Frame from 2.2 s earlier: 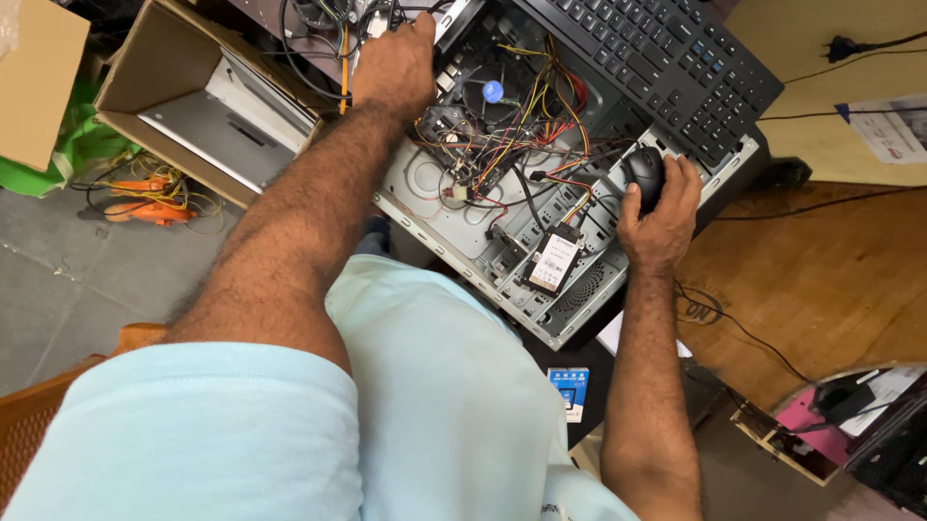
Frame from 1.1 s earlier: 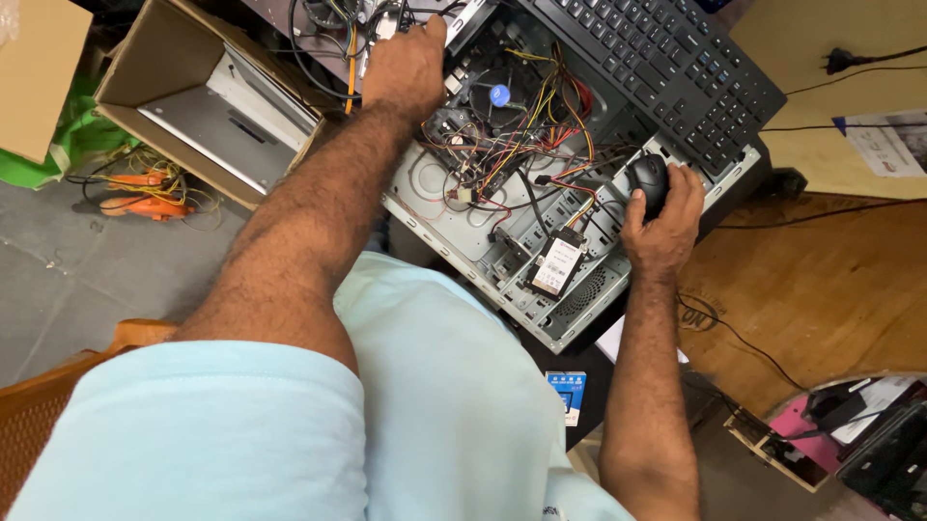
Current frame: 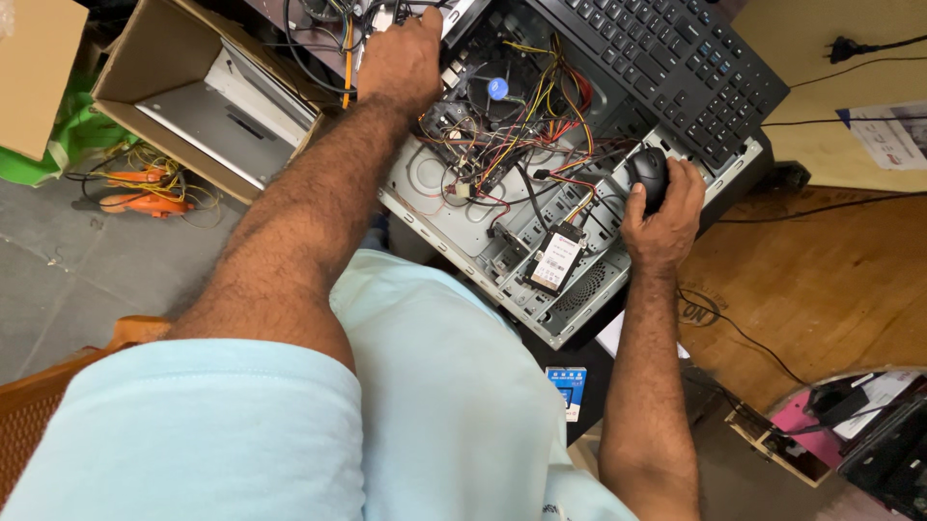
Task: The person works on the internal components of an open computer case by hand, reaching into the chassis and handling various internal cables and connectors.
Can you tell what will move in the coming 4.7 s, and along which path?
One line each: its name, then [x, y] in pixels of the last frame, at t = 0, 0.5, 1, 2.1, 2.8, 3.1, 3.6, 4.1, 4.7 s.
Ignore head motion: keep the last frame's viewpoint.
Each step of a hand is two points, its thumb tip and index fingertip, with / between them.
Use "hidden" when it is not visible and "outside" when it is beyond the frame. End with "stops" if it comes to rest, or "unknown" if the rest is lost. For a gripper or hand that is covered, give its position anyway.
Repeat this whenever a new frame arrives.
black computer mouse: [647, 177] [648, 178] [648, 178] [647, 179] [648, 178] [650, 177] [655, 181] [660, 181] [668, 184]
left hand: [421, 63]/[424, 33] [420, 63]/[423, 33] [420, 63]/[424, 32] [420, 63]/[423, 32] [421, 65]/[424, 34] [423, 66]/[427, 35] [429, 68]/[432, 41] [444, 88]/[441, 46] [446, 71]/[444, 46]
right hand: [638, 187]/[672, 159] [640, 187]/[672, 161] [640, 187]/[672, 161] [640, 187]/[672, 161] [641, 187]/[673, 161] [642, 187]/[674, 162] [651, 190]/[682, 166] [662, 190]/[691, 167] [669, 191]/[702, 170]

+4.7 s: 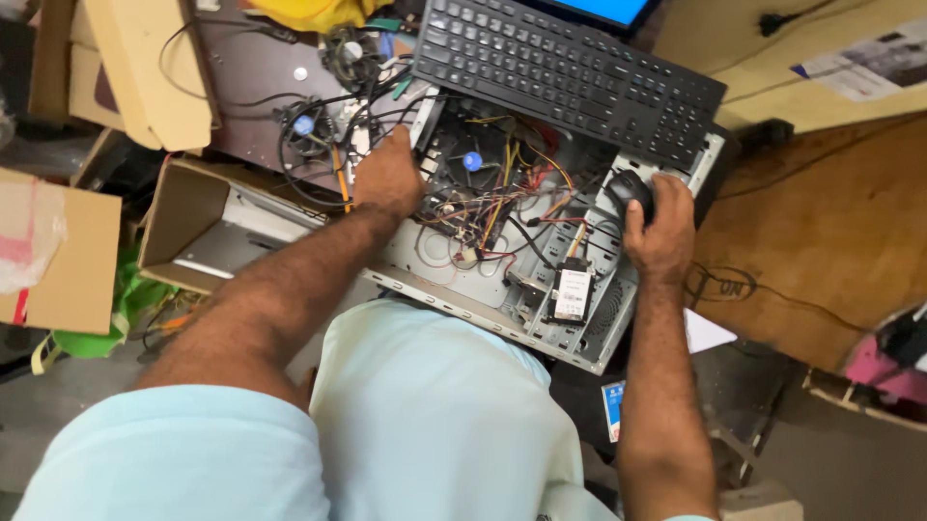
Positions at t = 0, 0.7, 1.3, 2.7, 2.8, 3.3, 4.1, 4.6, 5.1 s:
black computer mouse: [630, 197] [646, 195] [644, 194] [606, 193] [604, 191] [656, 214] [649, 206] [628, 211] [619, 223]
left hand: [408, 162]/[401, 143] [417, 156]/[405, 145] [414, 161]/[400, 136] [384, 164]/[379, 143] [382, 165]/[375, 145] [434, 170]/[426, 153] [407, 169]/[392, 160] [400, 166]/[389, 156] [406, 166]/[403, 149]
right hand: [633, 203]/[656, 176] [648, 203]/[672, 177] [648, 201]/[667, 181] [611, 196]/[623, 177] [610, 192]/[622, 174] [658, 218]/[679, 201] [647, 215]/[672, 193] [628, 220]/[648, 200] [617, 229]/[643, 203]

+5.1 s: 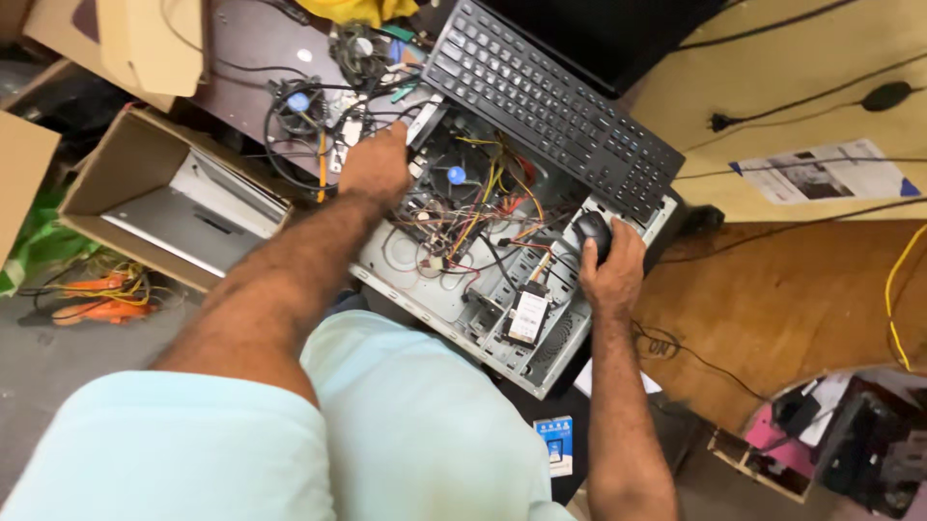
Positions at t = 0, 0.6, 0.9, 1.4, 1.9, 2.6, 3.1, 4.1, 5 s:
black computer mouse: [592, 236] [600, 216] [600, 215] [600, 213] [598, 214] [606, 209] stops
right hand: [590, 241]/[615, 219] [588, 226]/[615, 194] [590, 227]/[608, 194] [593, 226]/[602, 196] [592, 229]/[602, 198] [598, 224]/[611, 194] [600, 224]/[613, 193] [599, 227]/[611, 196] [602, 224]/[603, 195]

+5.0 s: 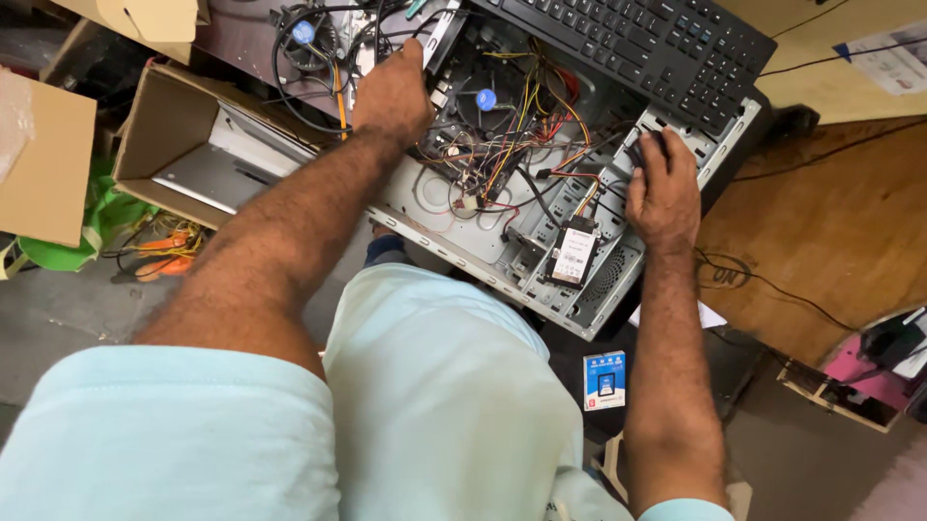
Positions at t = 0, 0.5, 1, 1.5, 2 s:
right hand: [638, 173]/[643, 138] [631, 176]/[683, 128] [632, 176]/[685, 129] [631, 178]/[679, 133] [633, 177]/[676, 134]

